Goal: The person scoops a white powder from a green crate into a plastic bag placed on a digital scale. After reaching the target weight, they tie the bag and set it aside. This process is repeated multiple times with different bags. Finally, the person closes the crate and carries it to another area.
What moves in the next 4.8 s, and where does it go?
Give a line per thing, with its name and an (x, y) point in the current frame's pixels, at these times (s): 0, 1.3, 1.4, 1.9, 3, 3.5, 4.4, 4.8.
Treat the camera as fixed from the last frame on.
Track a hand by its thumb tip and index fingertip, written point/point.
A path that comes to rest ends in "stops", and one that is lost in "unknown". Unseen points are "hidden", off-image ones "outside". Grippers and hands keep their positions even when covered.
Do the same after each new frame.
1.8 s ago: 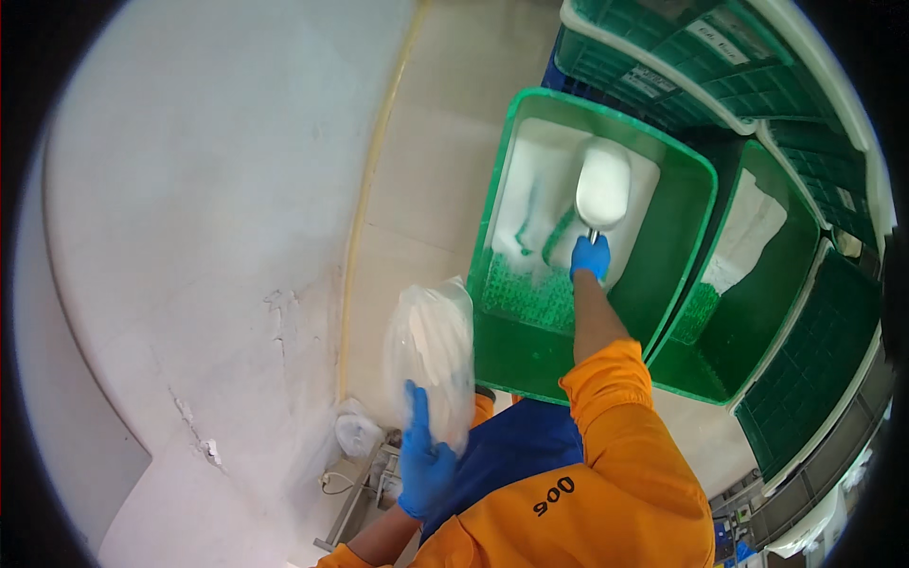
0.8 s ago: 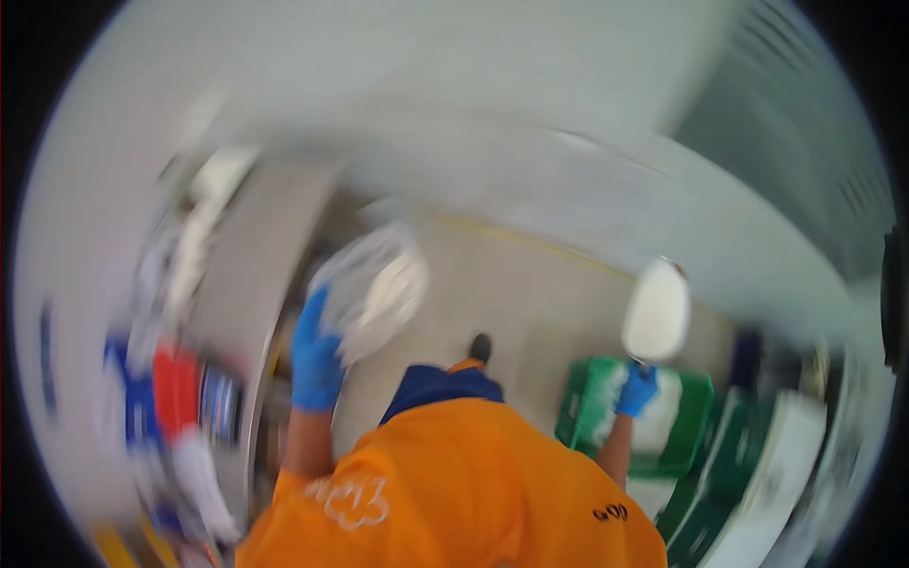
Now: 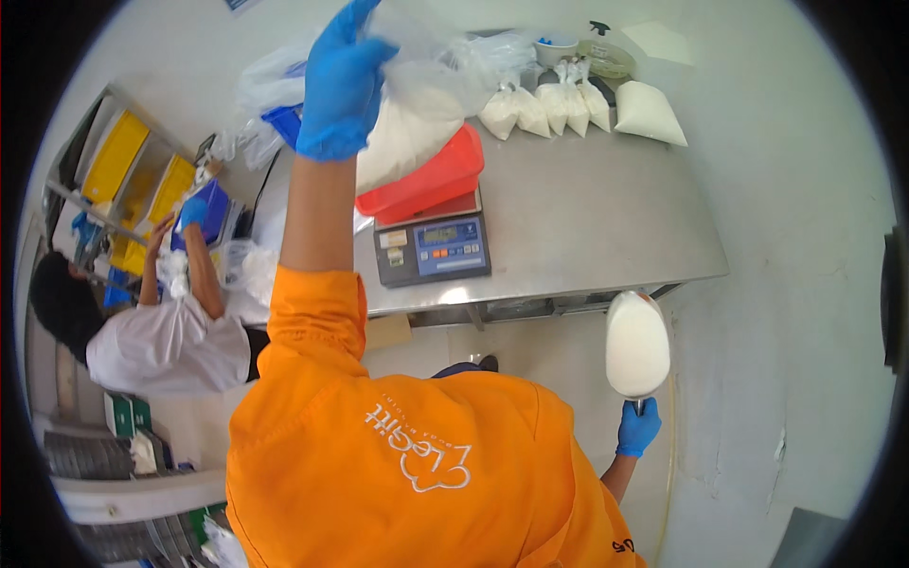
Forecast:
metal scoop: (638, 348) (572, 310) (578, 317) (609, 321) (455, 115) (642, 352) (520, 557) outside
clear plastic bag of white powder: (405, 121) (423, 159) stops
left hand: (389, 48)/outside (517, 241)/(524, 251) (529, 251)/(533, 259) (560, 322)/(576, 299) (398, 179)/(389, 120) (534, 347)/(539, 331) (716, 422)/(715, 422) (687, 529)/(684, 527)
right hand: (632, 399)/(637, 409) (608, 358)/(618, 357) (612, 367)/(622, 365) (626, 373)/(635, 374) (485, 99)/(499, 93) (628, 401)/(628, 400) (523, 542)/(509, 538) outside

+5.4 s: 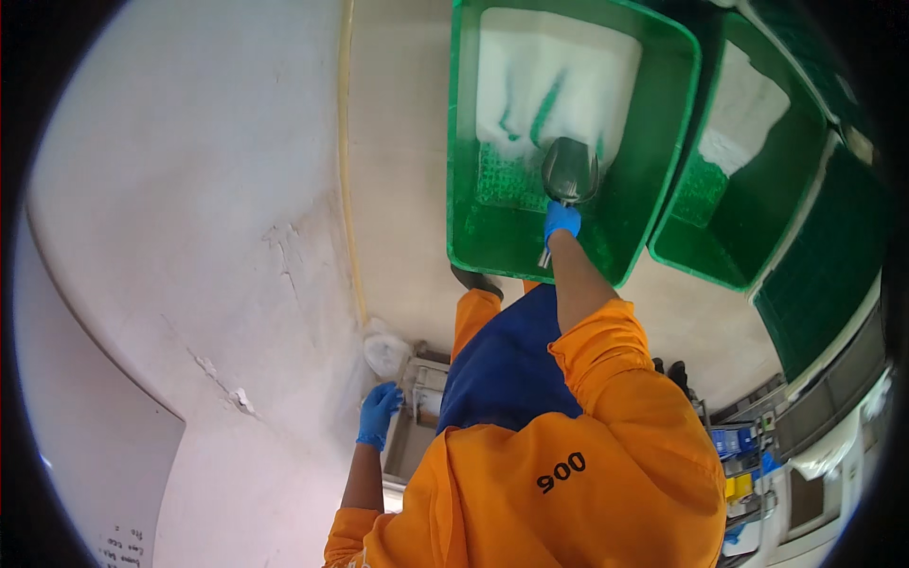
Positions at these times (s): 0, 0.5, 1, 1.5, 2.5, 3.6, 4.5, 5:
metal scoop: (570, 173) (623, 88) (553, 57) (569, 95) (466, 475) outside (607, 372) (690, 339)
clear plastic bag of white powder: (512, 544) (512, 544) (512, 544) (512, 544) (512, 544) (510, 530) (509, 521) (509, 521)
left hand: (395, 393)/(395, 384) (423, 383)/(425, 376) (471, 368)/(473, 358) (467, 398)/(466, 388) (584, 443)/(584, 435) (528, 559)/(525, 565) (532, 425)/(534, 424) (376, 343)/(377, 334)
right hand: (552, 202)/(555, 209) (603, 120)/(614, 121) (560, 93)/(568, 91) (577, 153)/(586, 147) (493, 474)/(491, 465) outside (617, 395)/(630, 379) (669, 359)/(661, 363)

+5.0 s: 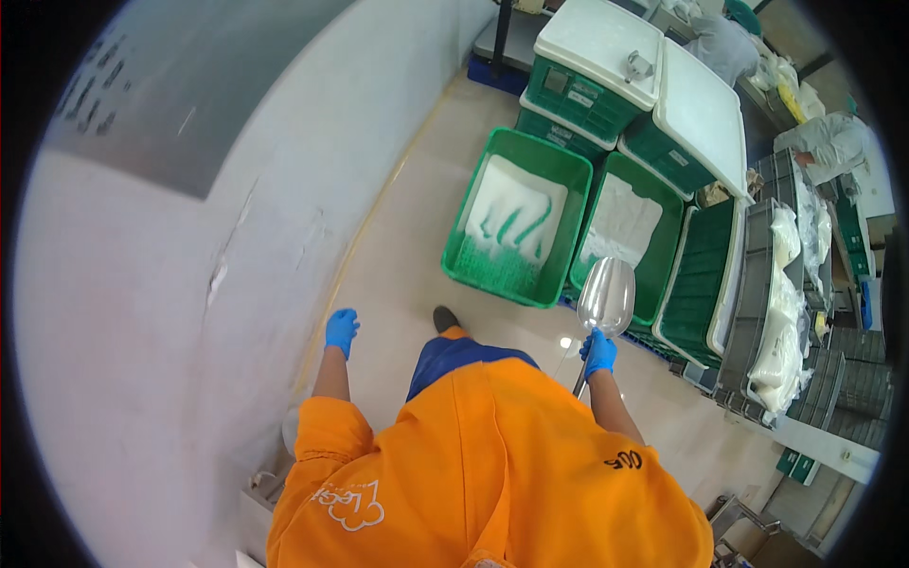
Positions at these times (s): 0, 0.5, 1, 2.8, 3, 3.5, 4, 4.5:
metal scoop: (605, 300) (535, 250) (500, 234) (392, 313) (365, 467) outside outside outside
left hand: (354, 314)/(356, 313) (395, 350)/(395, 351) (423, 319)/(425, 323) (550, 508)/(551, 506) outside outside outside outside
right hand: (595, 326)/(591, 335) (529, 261)/(536, 267) (491, 245)/(498, 254) (435, 303)/(446, 313) (387, 445)/(404, 440) outside outside outside

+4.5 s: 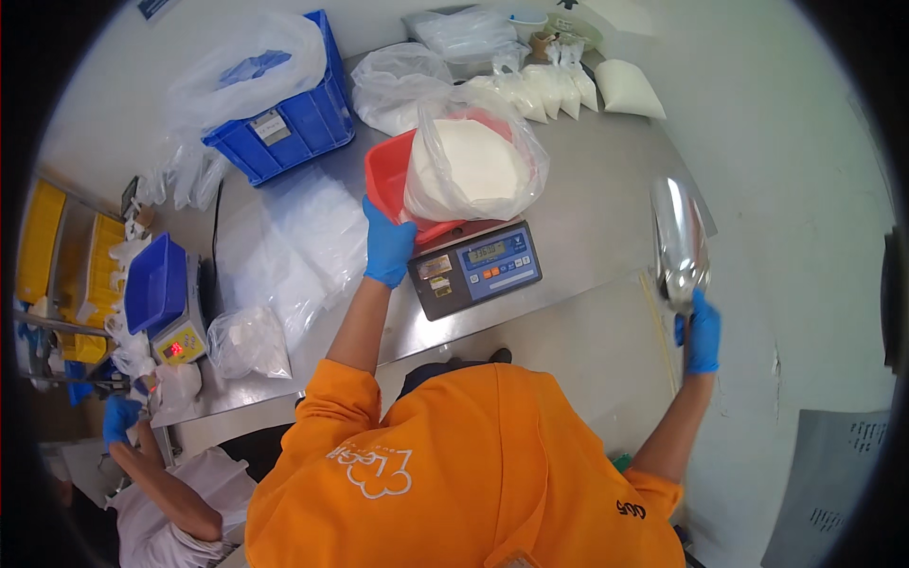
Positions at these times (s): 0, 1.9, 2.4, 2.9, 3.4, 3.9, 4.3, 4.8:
metal scoop: (680, 247) (589, 490) (565, 515) (530, 531) (574, 517) (574, 545) outside (597, 511)
green crate of white powder: (621, 466) (621, 466) (621, 466) (621, 466) (600, 500) (639, 529) (628, 520) (613, 508)
left hand: (411, 217)/(381, 184) (650, 330)/(667, 317) (564, 373)/(558, 369) (674, 450)/(673, 446) (620, 478)/(619, 477) (675, 554)/(674, 557) (650, 513)/(646, 512) (633, 489)/(634, 492)
right hand: (700, 288)/(684, 313) (560, 487)/(555, 490) (544, 519)/(539, 521) (529, 516)/(526, 516) (584, 513)/(577, 512) (582, 534)/(571, 536) (618, 557)/(610, 561) (598, 501)/(591, 501)

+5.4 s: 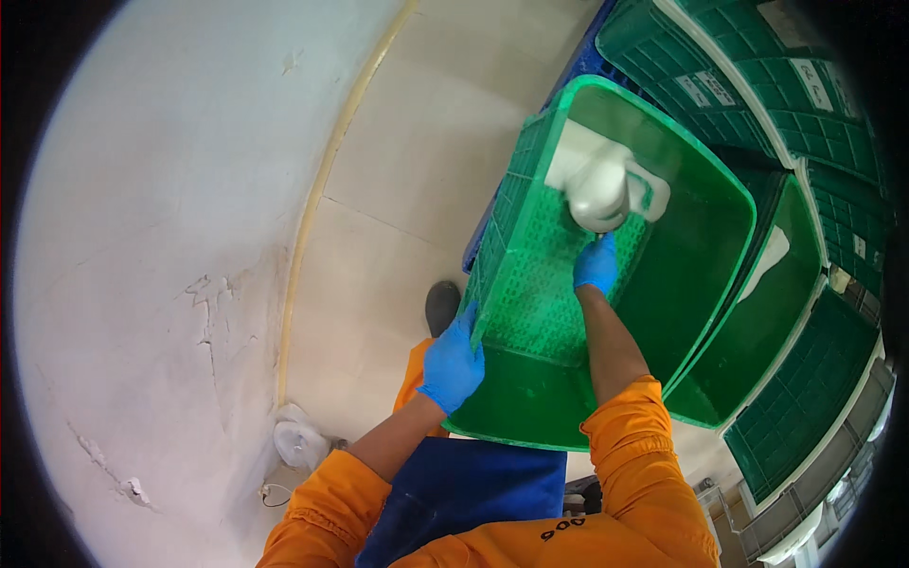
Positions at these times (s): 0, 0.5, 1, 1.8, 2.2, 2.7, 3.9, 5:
metal scoop: (599, 197) (561, 186) (631, 356) outside outside outside outside outside
green crate of white powder: (596, 263) (601, 261) (579, 291) stops
left hand: (477, 344)/(471, 305) (483, 340)/(466, 302) (396, 453)/(384, 435) outside outside outside outside outside
right hand: (595, 242)/(601, 234) (540, 242)/(543, 244) (629, 420)/(639, 401) outside outside outside outside outside

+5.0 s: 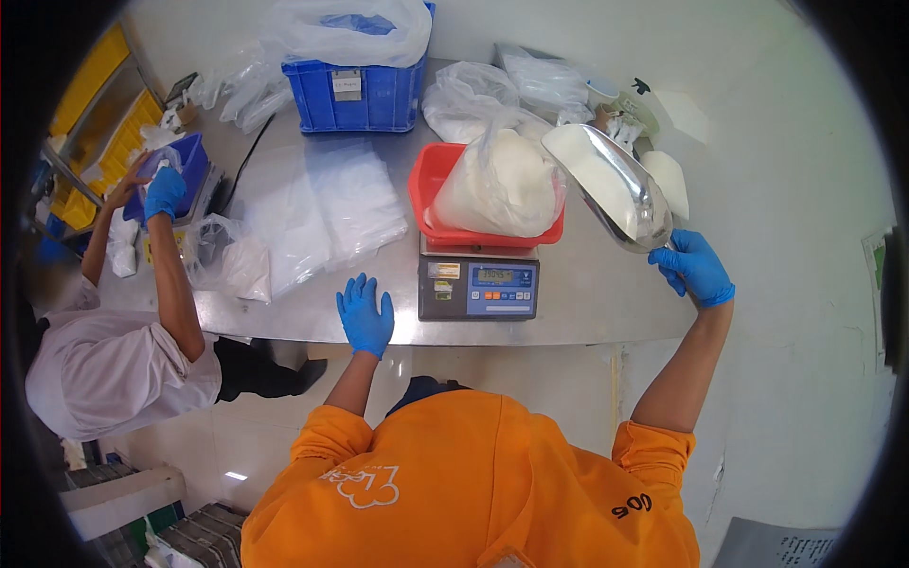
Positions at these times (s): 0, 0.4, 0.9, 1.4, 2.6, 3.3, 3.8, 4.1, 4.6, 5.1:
metal scoop: (611, 187) (599, 190) (569, 199) (600, 195) outside (481, 546) hidden hidden hidden hidden
clear plastic bag of white powder: (500, 182) (500, 182) (500, 182) (500, 182) (500, 182) (500, 182) (500, 182) (500, 182) (501, 182) (611, 144)
right hand: (656, 254)/(659, 258) (639, 256)/(645, 263) (614, 255)/(623, 264) (630, 270)/(634, 272) outside (475, 543)/(469, 541) (499, 545)/(493, 548) (593, 451)/(590, 455) (554, 164)/(543, 171) (670, 121)/(672, 117)

